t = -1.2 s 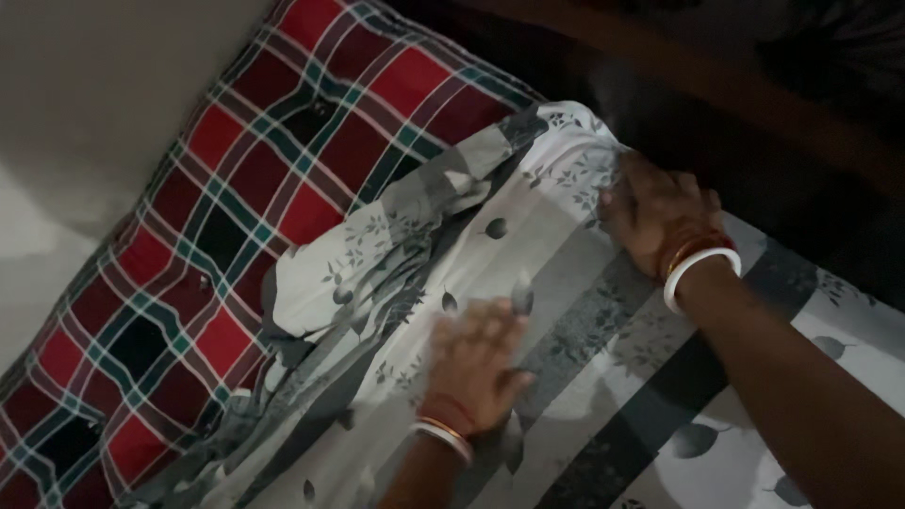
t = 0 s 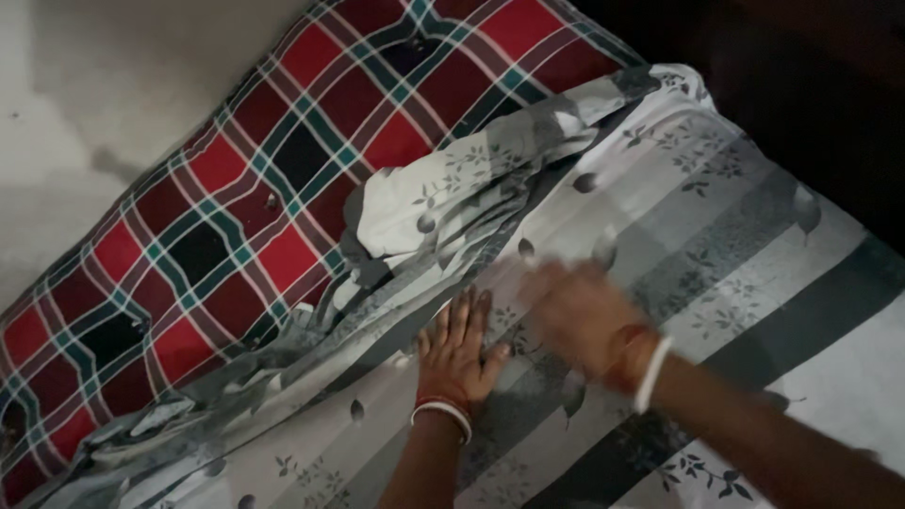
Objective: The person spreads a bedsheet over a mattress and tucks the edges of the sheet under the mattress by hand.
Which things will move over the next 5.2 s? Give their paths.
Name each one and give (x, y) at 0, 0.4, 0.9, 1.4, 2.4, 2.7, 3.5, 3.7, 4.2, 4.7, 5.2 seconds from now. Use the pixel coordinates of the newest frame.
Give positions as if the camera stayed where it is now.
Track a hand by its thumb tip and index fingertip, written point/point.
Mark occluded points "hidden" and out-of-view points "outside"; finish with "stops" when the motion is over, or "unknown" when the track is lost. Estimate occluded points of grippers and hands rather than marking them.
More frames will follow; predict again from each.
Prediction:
grey and white striped leaf-print bedsheet: (552, 375) (501, 377) (431, 427) (329, 485) outside outside outside outside outside outside outside
left hand: (503, 343)/(482, 293) (482, 397)/(460, 343) (419, 412)/(383, 370) outside/(274, 470) outside outside outside outside outside outside outside
right hand: (549, 325)/(530, 287) (502, 305)/(488, 262) (432, 420)/(392, 378) (384, 485)/(349, 446) (256, 504)/(240, 458) outside/(217, 492) outside outside outside outside outside

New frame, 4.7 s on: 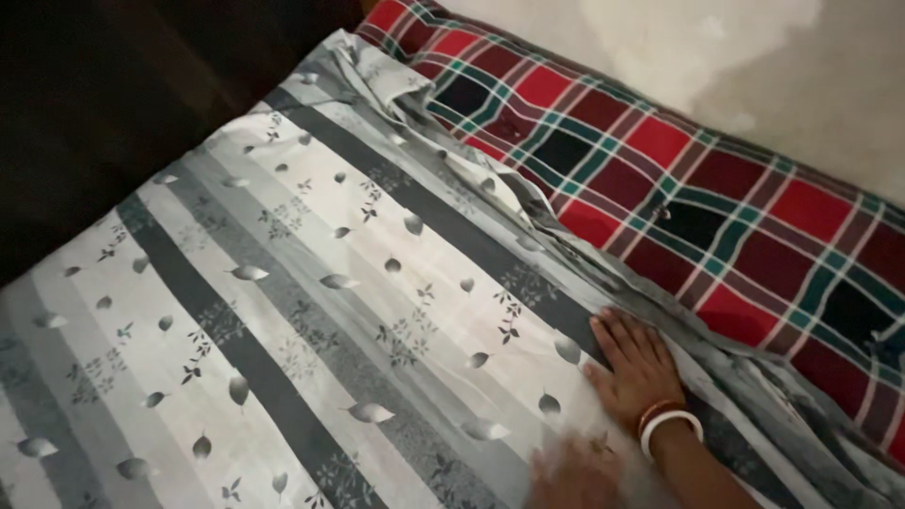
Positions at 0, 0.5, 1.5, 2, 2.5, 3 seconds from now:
grey and white striped leaf-print bedsheet: (361, 325) (344, 282) (290, 270) (263, 290) (249, 246) (266, 230)
left hand: (618, 474)/(602, 422) (481, 330)/(444, 295) (487, 348)/(450, 309) (468, 333)/(449, 306) (349, 180)/(310, 166) (359, 191)/(320, 173)
right hand: (589, 368)/(598, 317) (587, 366)/(605, 320) (419, 255)/(409, 221) (439, 220)/(427, 186) (442, 215)/(435, 190) (442, 217)/(438, 195)

